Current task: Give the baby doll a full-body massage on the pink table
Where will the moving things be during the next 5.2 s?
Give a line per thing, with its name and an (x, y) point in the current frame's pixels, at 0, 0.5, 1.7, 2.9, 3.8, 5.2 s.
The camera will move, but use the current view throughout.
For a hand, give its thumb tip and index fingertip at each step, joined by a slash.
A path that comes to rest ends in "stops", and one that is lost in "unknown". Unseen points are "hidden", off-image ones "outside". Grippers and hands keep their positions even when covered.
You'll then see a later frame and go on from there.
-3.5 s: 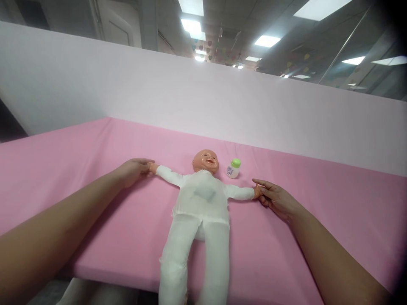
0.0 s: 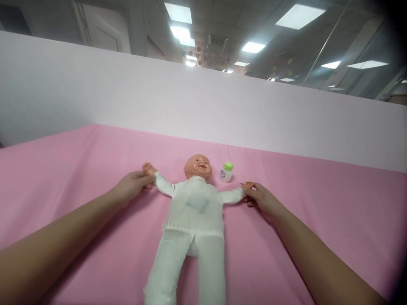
left hand: (157, 176)/(155, 180) (178, 207)/(189, 193) (175, 211)/(192, 202) (177, 194)/(182, 182) (167, 178)/(166, 176) (169, 185)/(170, 179)
right hand: (242, 186)/(243, 182) (221, 209)/(215, 198) (223, 225)/(212, 217) (241, 182)/(247, 175) (242, 181)/(249, 168) (236, 186)/(239, 173)

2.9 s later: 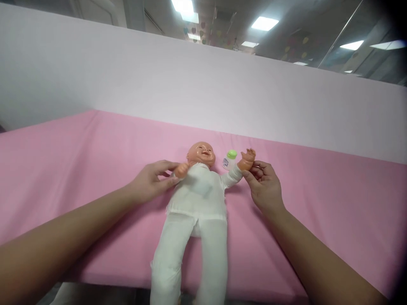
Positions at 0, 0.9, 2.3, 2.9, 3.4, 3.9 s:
left hand: (179, 179)/(184, 168) (168, 164)/(167, 162) (171, 171)/(172, 165) (169, 167)/(170, 157) (179, 186)/(188, 175) (155, 160)/(149, 153)
right hand: (244, 170)/(250, 162) (245, 169)/(252, 156) (238, 174)/(242, 160) (244, 170)/(249, 160) (219, 189)/(215, 174) (241, 170)/(247, 165)

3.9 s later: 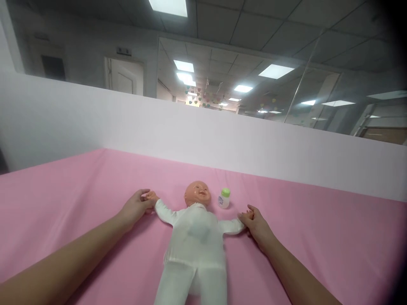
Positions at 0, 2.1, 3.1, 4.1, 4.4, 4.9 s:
left hand: (158, 199)/(152, 191) (187, 234)/(194, 212) (184, 233)/(195, 219) (183, 232)/(195, 220) (184, 230)/(194, 218) (186, 281)/(209, 271)
right hand: (240, 210)/(246, 204) (211, 219)/(205, 210) (220, 213)/(220, 201) (229, 205)/(233, 196) (212, 218)/(206, 210) (242, 208)/(248, 200)

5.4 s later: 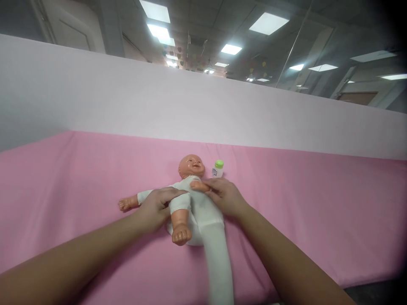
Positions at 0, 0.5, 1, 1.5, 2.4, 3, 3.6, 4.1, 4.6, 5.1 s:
baby doll in white outfit: (198, 214) (195, 214) (196, 214) (196, 214) (196, 215) (198, 214) (197, 216) (197, 215) (194, 214) (187, 206)
right hand: (209, 188)/(204, 179) (233, 172)/(233, 168) (220, 177)/(221, 171) (223, 174)/(225, 166) (207, 186)/(204, 181) (232, 174)/(238, 170) (213, 180)/(210, 172) (232, 180)/(237, 176) (202, 197)/(199, 195) (197, 204)/(193, 187)

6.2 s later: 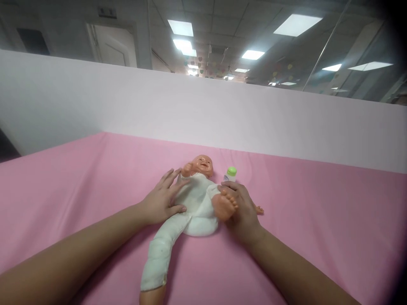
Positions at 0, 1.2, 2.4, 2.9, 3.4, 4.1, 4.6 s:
left hand: (184, 209)/(189, 181) (185, 204)/(186, 180) (183, 200)/(175, 175) (183, 200)/(192, 192) (183, 199)/(174, 174) (184, 204)/(194, 200) (183, 204)/(178, 172)

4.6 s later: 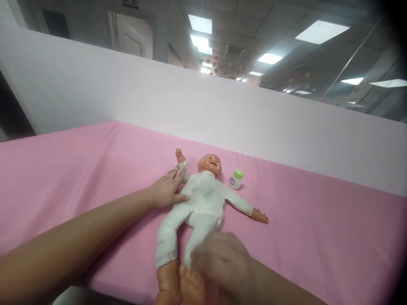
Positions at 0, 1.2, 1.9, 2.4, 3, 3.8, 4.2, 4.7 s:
left hand: (188, 199)/(185, 167) (187, 200)/(198, 183) (189, 201)/(195, 176) (186, 202)/(202, 186) (188, 202)/(186, 167) (193, 206)/(205, 188) (193, 205)/(199, 180) (194, 204)/(192, 174)
right hand: (197, 281)/(195, 269) (216, 213)/(213, 198) (204, 275)/(200, 267) (219, 204)/(214, 190) (210, 267)/(208, 258) (221, 207)/(216, 193) (217, 210)/(215, 202) (202, 263)/(195, 269)

